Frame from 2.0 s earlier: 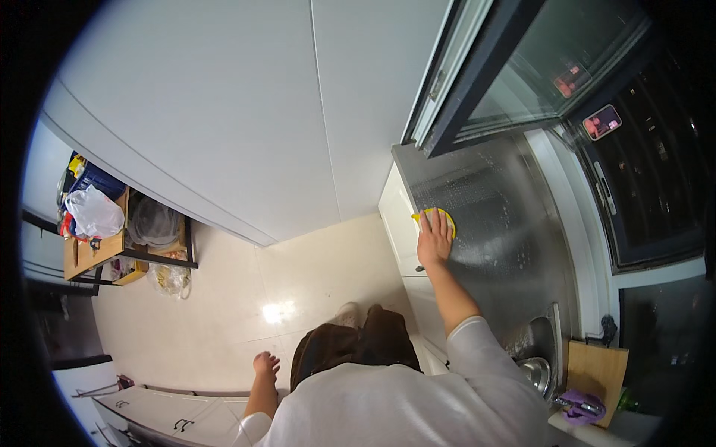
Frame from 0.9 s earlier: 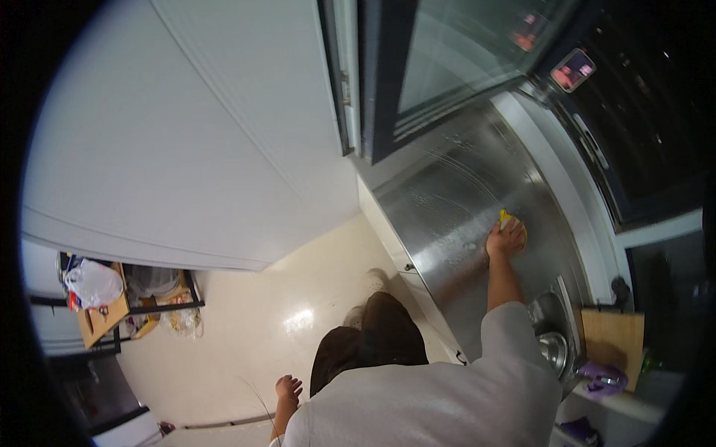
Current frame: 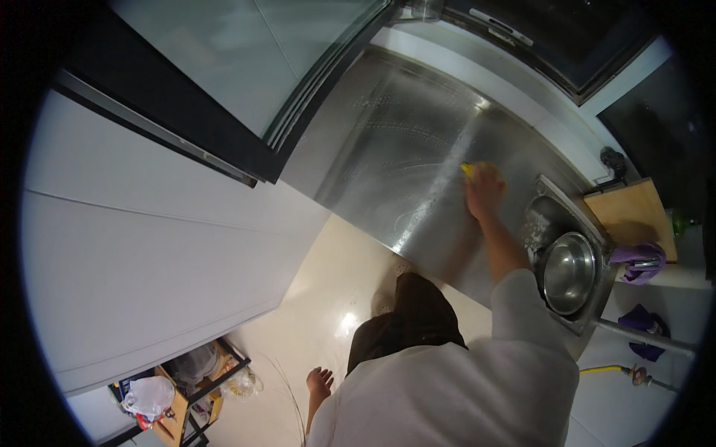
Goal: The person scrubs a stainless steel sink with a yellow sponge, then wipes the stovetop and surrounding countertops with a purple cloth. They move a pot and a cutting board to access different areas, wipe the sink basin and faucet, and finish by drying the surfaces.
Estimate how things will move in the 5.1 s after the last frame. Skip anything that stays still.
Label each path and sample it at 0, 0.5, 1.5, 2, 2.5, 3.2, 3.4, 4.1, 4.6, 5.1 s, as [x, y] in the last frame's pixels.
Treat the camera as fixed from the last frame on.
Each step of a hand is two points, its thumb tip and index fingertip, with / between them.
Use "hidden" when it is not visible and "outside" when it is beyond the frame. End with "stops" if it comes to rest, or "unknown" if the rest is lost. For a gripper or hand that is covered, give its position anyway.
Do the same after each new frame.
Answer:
yellow and grey sponge: [479, 173] [402, 185] [489, 140] [517, 232] [549, 267] [520, 260] [516, 256] [524, 259] [522, 258] [524, 250]
left hand: [318, 368]/[320, 367] [326, 208]/[326, 216] [321, 197]/[319, 215] [331, 187]/[319, 202] [483, 233]/[477, 222] [522, 239]/[526, 248] [515, 239]/[520, 244] [524, 241]/[529, 248] [526, 250]/[525, 246] [527, 244]/[528, 245]
right hand: [469, 181]/[479, 165] [390, 204]/[386, 183] [474, 139]/[484, 128] [522, 238]/[522, 231] [561, 270]/[557, 261] [566, 271]/[559, 272] [556, 266]/[550, 262] [559, 263]/[550, 262] [566, 272]/[560, 269] [568, 282]/[564, 278]

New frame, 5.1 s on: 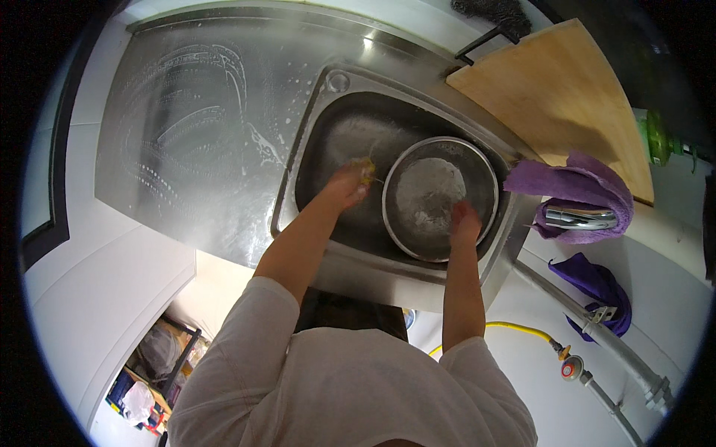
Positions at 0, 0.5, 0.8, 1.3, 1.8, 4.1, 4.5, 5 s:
left hand: [365, 165]/[368, 165] [370, 166]/[372, 168] [362, 171]/[360, 182] [351, 161]/[369, 160] [357, 164]/[353, 164] [350, 155]/[364, 159] [363, 161]/[375, 163] [357, 160]/[366, 167]
right hand: [460, 204]/[455, 199] [436, 194]/[423, 192] [455, 209]/[451, 208] [394, 193]/[390, 198] [359, 174]/[353, 179] [446, 200]/[436, 196] [436, 197]/[423, 191] [448, 204]/[437, 199]

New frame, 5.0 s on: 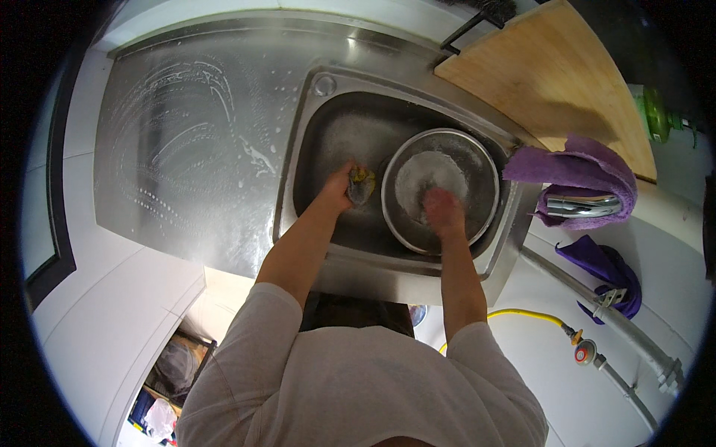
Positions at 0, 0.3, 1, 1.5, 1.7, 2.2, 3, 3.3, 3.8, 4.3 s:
yellow and grey sponge: [360, 186] [361, 182] [364, 183] [356, 181] [356, 184] [358, 193] [346, 184] [342, 190] [335, 200] [328, 211]
left hand: [353, 160]/[363, 166] [364, 167]/[369, 164] [358, 159]/[369, 161] [357, 160]/[362, 166] [351, 159]/[359, 165] [361, 169]/[362, 174] [360, 183]/[353, 184] [363, 184]/[354, 190] [334, 179]/[340, 182] [331, 196]/[339, 190]
right hand: [449, 195]/[438, 191] [428, 188]/[411, 184] [429, 187]/[413, 184] [458, 197]/[452, 195] [448, 192]/[439, 189] [431, 202]/[423, 201] [433, 222]/[429, 220] [433, 225]/[431, 223] [425, 224]/[424, 219] [554, 221]/[556, 204]

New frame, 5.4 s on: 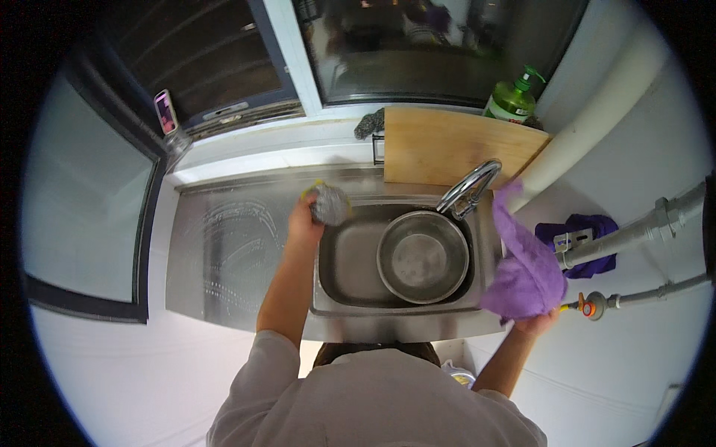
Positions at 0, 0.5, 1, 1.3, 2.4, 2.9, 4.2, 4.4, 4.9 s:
yellow and grey sponge: [329, 205] [342, 125] [406, 258] [418, 267] [418, 256] hidden [347, 127] [347, 133] [347, 133]
light purple cloth: [524, 268] [479, 353] [455, 381] [445, 398] [455, 388] [452, 394] [445, 381] [445, 387] outside
left hand: [313, 194]/[316, 187] [340, 131]/[340, 132] [406, 242]/[408, 237] [413, 274]/[421, 268] [424, 252]/[423, 251] [440, 228]/[431, 234] [356, 138]/[340, 113] [371, 147]/[360, 122] outside
right hand: [553, 302]/[549, 273] [504, 394]/[517, 362] [471, 420]/[487, 393] [458, 438]/[474, 412] [468, 426]/[480, 402] [466, 431]/[480, 406] [460, 417]/[477, 390] [458, 426]/[475, 400] outside

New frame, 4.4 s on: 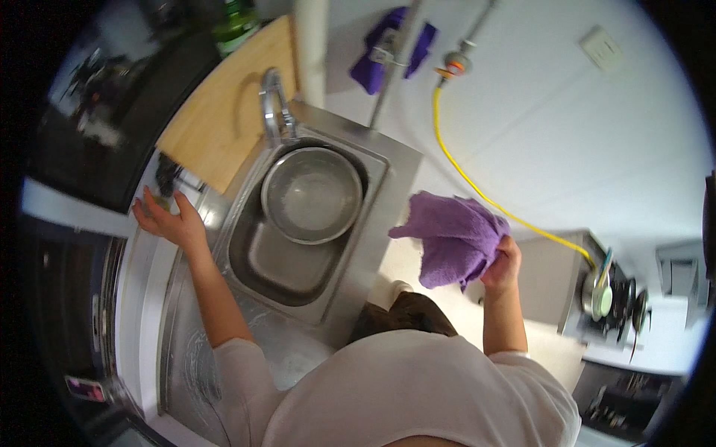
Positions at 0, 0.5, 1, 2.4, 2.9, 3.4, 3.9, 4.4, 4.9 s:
light purple cloth: [453, 238] [515, 281] [557, 360] [579, 406] [593, 393] [620, 355] [614, 341] stops
left hand: [180, 190]/[151, 187] [506, 320]/[511, 306] [556, 361]/[565, 353] [591, 392]/[591, 390] [590, 400]/[589, 401] [612, 356]/[614, 352] [610, 357]/[611, 353] [608, 362]/[609, 358] [607, 362]/[608, 359]
right hand: [500, 243]/[481, 216] [506, 307]/[512, 289] [565, 355]/[560, 351] [573, 416]/[569, 417] [593, 396]/[593, 394] [616, 357]/[620, 353] [611, 341]/[614, 336] [622, 327]/[625, 323] [616, 334]/[618, 329]

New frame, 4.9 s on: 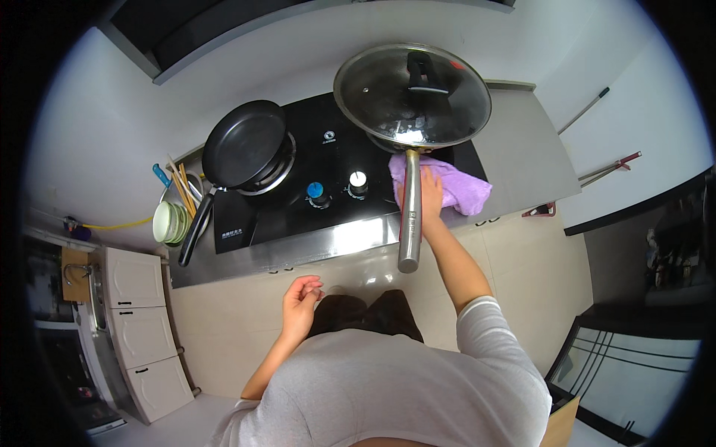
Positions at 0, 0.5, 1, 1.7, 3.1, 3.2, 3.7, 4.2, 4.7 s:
light purple cloth: [441, 184] [399, 173] [375, 164] [351, 172] [300, 221] [299, 219] [308, 207] [287, 188] [318, 185]
left hand: [315, 288]/[319, 279] [295, 263]/[298, 255] [303, 248]/[308, 241] [308, 263]/[312, 258] [303, 225]/[305, 208] [304, 216]/[305, 201] [308, 186]/[312, 175] [272, 182]/[274, 171] [347, 173]/[339, 162]
right hand: [405, 185]/[412, 170] [360, 162]/[361, 165] [340, 179]/[336, 167] [335, 229]/[336, 220] [347, 249]/[344, 230] [364, 261]/[359, 248] [374, 265]/[368, 259] [432, 259]/[424, 254] [453, 268]/[446, 265]

